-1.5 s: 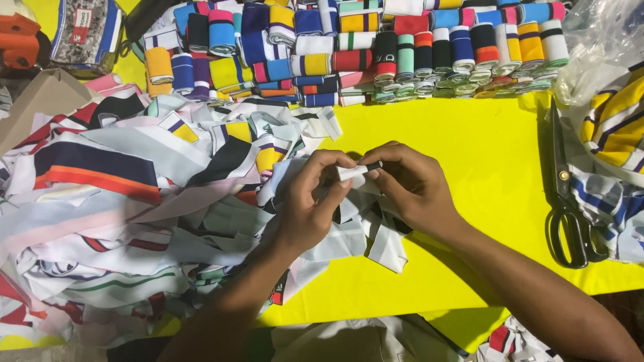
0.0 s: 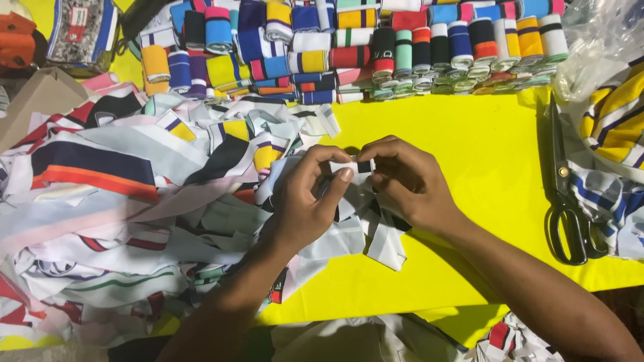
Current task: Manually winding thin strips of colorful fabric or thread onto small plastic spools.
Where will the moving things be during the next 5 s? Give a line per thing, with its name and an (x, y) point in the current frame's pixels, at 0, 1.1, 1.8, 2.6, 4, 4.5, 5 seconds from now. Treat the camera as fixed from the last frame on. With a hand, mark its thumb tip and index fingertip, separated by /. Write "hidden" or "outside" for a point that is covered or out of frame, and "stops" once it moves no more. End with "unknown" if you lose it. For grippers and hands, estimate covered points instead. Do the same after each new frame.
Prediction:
left hand: (347, 174)/(346, 162) (349, 168)/(352, 157) (344, 179)/(345, 162) (345, 170)/(345, 157) (347, 177)/(348, 161) (362, 185)/(350, 144) (367, 192)/(351, 143)

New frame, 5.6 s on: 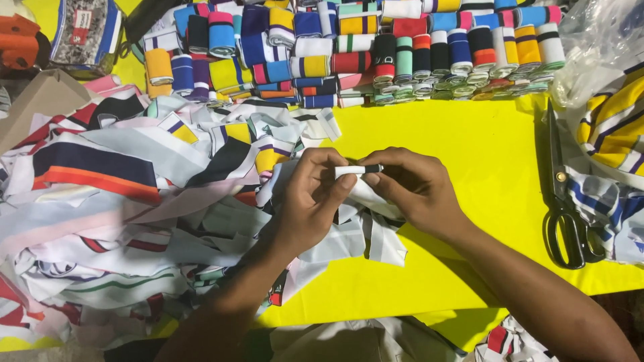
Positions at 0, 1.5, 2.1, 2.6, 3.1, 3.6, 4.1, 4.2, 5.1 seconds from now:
white fabric strip roll with black band: (357, 171) (357, 174) (358, 173) (359, 176) (353, 163) (367, 163) (405, 125) (408, 121) (361, 171)
left hand: (350, 182)/(343, 166) (353, 176)/(349, 166) (353, 178)/(352, 165) (334, 179)/(349, 165) (346, 173)/(345, 159) (374, 196)/(360, 172) (370, 205)/(377, 189) (378, 222)/(379, 195) (354, 184)/(349, 163)
right hand: (373, 180)/(361, 158) (371, 185)/(361, 166) (371, 183)/(362, 164) (377, 183)/(364, 165) (369, 172)/(354, 146) (384, 165)/(378, 147) (422, 132)/(421, 116) (425, 130)/(424, 113) (377, 177)/(364, 159)

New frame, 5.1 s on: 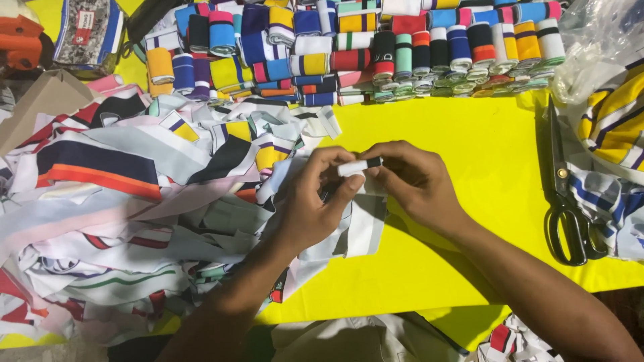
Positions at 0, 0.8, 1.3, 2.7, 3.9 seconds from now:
right hand: (375, 174)/(362, 156) (362, 180)/(350, 159) (369, 174)/(358, 155) stops

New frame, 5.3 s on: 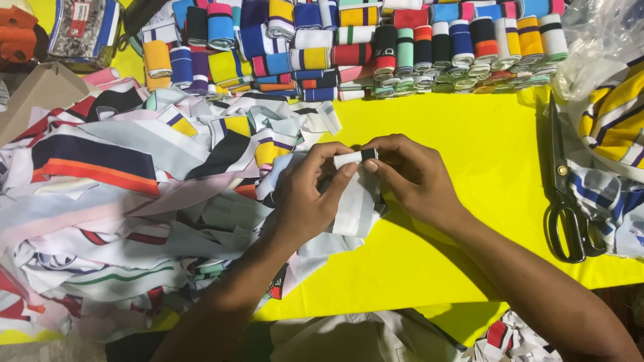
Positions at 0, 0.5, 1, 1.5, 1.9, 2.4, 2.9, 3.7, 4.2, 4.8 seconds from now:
white fabric strip roll with black band: (354, 158) (353, 159) (357, 159) (355, 160) (356, 160) (354, 160) (353, 160) (359, 159) (367, 161) (408, 129)
left hand: (350, 169)/(346, 152) (349, 168)/(345, 149) (353, 168)/(350, 152) (346, 169)/(342, 147) (351, 169)/(348, 153) (347, 169)/(343, 147) (352, 168)/(347, 153) (350, 174)/(344, 152) (358, 181)/(352, 152) (380, 218)/(358, 232)
right hand: (374, 170)/(364, 147) (376, 174)/(363, 148) (374, 173)/(362, 150) (372, 175)/(359, 146) (371, 171)/(359, 150) (370, 175)/(359, 147) (372, 173)/(362, 149) (376, 168)/(366, 147) (389, 164)/(384, 144) (431, 133)/(430, 114)

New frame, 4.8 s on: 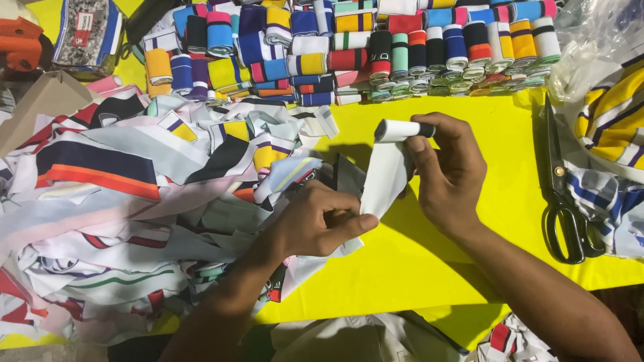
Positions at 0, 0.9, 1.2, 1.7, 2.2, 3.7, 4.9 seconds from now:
white fabric strip roll with black band: (401, 133) (417, 116) (374, 152) (356, 162) (354, 165) (357, 169) (354, 161)
left hand: (374, 220)/(353, 235) (382, 216)/(386, 188) (354, 177)/(340, 153) (346, 175)/(341, 156) (352, 179)/(344, 154) (350, 180)/(354, 158) (348, 175)/(339, 150)
right hand: (424, 136)/(423, 117) (440, 122)/(442, 102) (393, 156)/(389, 137) (376, 172)/(366, 150) (374, 175)/(366, 147) (370, 175)/(359, 155) (369, 173)/(360, 146)

